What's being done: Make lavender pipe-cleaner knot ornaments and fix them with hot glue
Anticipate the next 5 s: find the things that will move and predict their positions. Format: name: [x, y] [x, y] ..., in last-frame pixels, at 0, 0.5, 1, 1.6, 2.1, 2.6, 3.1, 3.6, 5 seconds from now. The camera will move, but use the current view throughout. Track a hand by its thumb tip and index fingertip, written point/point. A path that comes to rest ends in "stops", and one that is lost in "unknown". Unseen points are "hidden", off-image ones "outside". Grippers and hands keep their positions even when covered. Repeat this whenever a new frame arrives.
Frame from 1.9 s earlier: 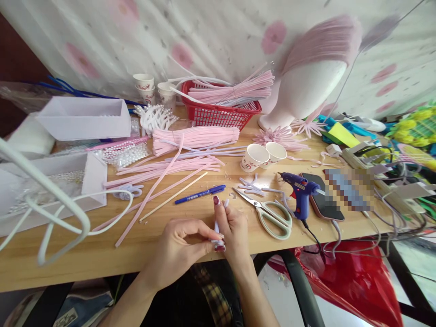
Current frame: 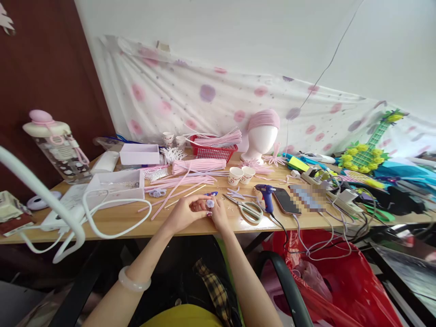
lavender pipe-cleaner knot: [210, 204] [211, 205] [199, 200] [199, 196] [201, 200] [202, 185] stops
left hand: [211, 213]/[212, 200] [214, 211]/[216, 203] [202, 198]/[202, 200] [200, 190]/[199, 195] [202, 197]/[201, 195] [202, 180]/[202, 184] [198, 187]/[198, 186] [199, 188]/[206, 189] [204, 182]/[203, 193]
right hand: [203, 197]/[204, 193] [203, 195]/[204, 191] [205, 202]/[199, 198] [208, 198]/[201, 199] [202, 200]/[205, 207] [210, 187]/[203, 187] [210, 186]/[209, 185] [205, 182]/[205, 191] [203, 183]/[202, 194]

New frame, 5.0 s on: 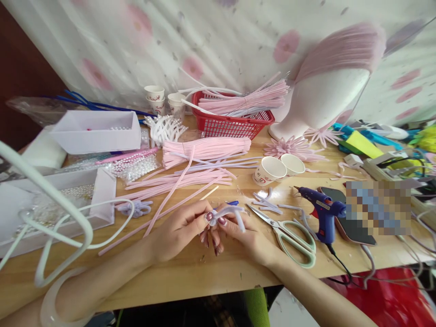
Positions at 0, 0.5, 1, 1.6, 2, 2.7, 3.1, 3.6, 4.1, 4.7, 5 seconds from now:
left hand: [218, 214]/[215, 232] [217, 208]/[215, 224] [213, 207]/[211, 213] [219, 221]/[223, 225] [217, 230]/[219, 230] [211, 211]/[203, 219] [214, 218]/[210, 223] [211, 210]/[204, 216] [215, 210]/[208, 224] [213, 211]/[210, 227] [209, 209]/[214, 216]
right hand: [217, 219]/[214, 237] [218, 213]/[216, 226] [215, 216]/[221, 218] [221, 214]/[224, 214] [219, 209]/[213, 199] [217, 217]/[209, 215] [221, 217]/[212, 216] [218, 221]/[216, 217] [219, 224]/[220, 216] [217, 215]/[219, 213] [228, 215]/[220, 206]

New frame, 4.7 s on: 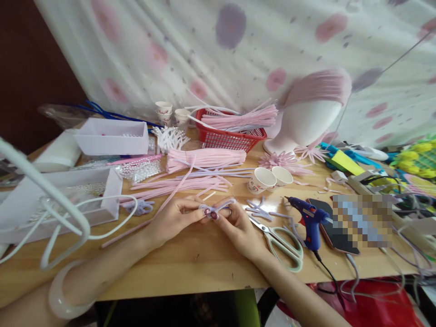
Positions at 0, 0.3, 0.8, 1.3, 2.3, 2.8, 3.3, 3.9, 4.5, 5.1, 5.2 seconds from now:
left hand: [209, 210]/[207, 226] [207, 209]/[211, 217] [211, 212]/[212, 217] [208, 212]/[210, 222] [210, 210]/[211, 223] [212, 210]/[213, 218] [210, 206]/[213, 217] [213, 208]/[213, 217] [213, 210]/[214, 220] [211, 213]/[210, 225] [212, 214]/[210, 226]
right hand: [213, 212]/[215, 213] [223, 212]/[216, 206] [218, 221]/[224, 227] [218, 219]/[226, 226] [224, 219]/[226, 217] [217, 220]/[221, 234] [215, 217]/[220, 231] [218, 215]/[223, 228] [221, 212]/[225, 230] [219, 217]/[220, 224] [219, 218]/[221, 228]

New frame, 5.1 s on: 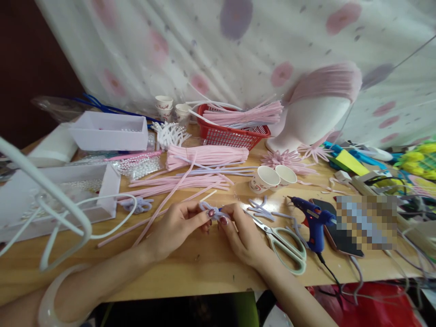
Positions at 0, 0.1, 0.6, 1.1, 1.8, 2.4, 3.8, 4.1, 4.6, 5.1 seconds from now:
lavender pipe-cleaner knot: [213, 212] [211, 212] [211, 208] [213, 209] [213, 213] [220, 250] [223, 229] [222, 229] [221, 234] [220, 233]
left hand: [213, 213]/[212, 226] [213, 214]/[211, 227] [216, 203]/[212, 214] [216, 204]/[212, 215] [219, 209]/[215, 222] [222, 250]/[215, 256] [222, 231]/[222, 231] [220, 235]/[223, 234] [220, 241]/[221, 242] [226, 236]/[224, 242]
right hand: [221, 218]/[221, 225] [220, 218]/[223, 229] [215, 218]/[216, 228] [226, 213]/[220, 216] [225, 217]/[217, 227] [223, 224]/[223, 237] [234, 225]/[232, 239] [235, 222]/[234, 242] [224, 222]/[231, 237] [227, 223]/[231, 238]

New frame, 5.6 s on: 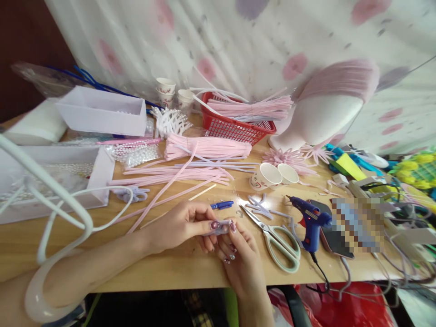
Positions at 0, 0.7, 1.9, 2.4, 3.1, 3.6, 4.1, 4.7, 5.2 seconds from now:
lavender pipe-cleaner knot: [220, 227] [219, 220] [219, 214] [220, 219] [219, 223] [213, 225] [218, 219] [214, 214] [218, 216]
left hand: [229, 230]/[219, 234] [226, 223]/[218, 227] [219, 216]/[219, 215] [218, 223]/[220, 213] [224, 214]/[212, 216] [226, 213]/[212, 217] [227, 212]/[213, 212] [226, 214]/[213, 211] [223, 216]/[217, 209]
right hand: [231, 223]/[226, 235] [231, 217]/[231, 230] [232, 222]/[225, 228] [226, 225]/[230, 222] [222, 230]/[224, 224] [212, 237]/[215, 224] [222, 226]/[223, 220] [215, 224]/[214, 228] [218, 221]/[219, 218]

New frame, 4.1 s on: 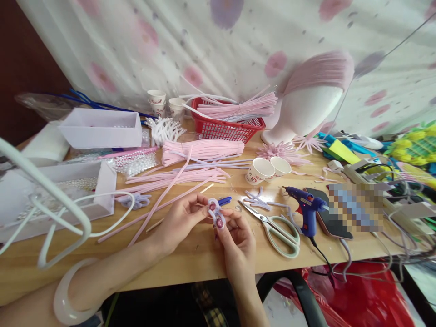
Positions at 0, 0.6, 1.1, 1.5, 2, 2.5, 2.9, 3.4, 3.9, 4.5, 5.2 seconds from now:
lavender pipe-cleaner knot: [216, 213] [212, 210] [215, 211] [216, 212] [215, 211] [219, 220] [219, 220] [216, 215] [219, 216] [218, 222] [218, 230]
left hand: [222, 207]/[211, 209] [222, 208]/[211, 208] [219, 210]/[214, 205] [217, 212]/[212, 202] [216, 211]/[202, 204] [220, 221]/[207, 211] [218, 219]/[204, 210] [216, 212]/[199, 207] [218, 214]/[201, 209] [220, 221]/[206, 215] [216, 224]/[210, 217]
right hand: [220, 220]/[221, 215] [214, 220]/[214, 223] [216, 216]/[218, 213] [217, 221]/[219, 212] [226, 212]/[224, 213] [221, 219]/[218, 217] [220, 221]/[215, 217] [235, 210]/[228, 231] [223, 221]/[220, 210] [223, 222]/[217, 216] [219, 225]/[221, 230]

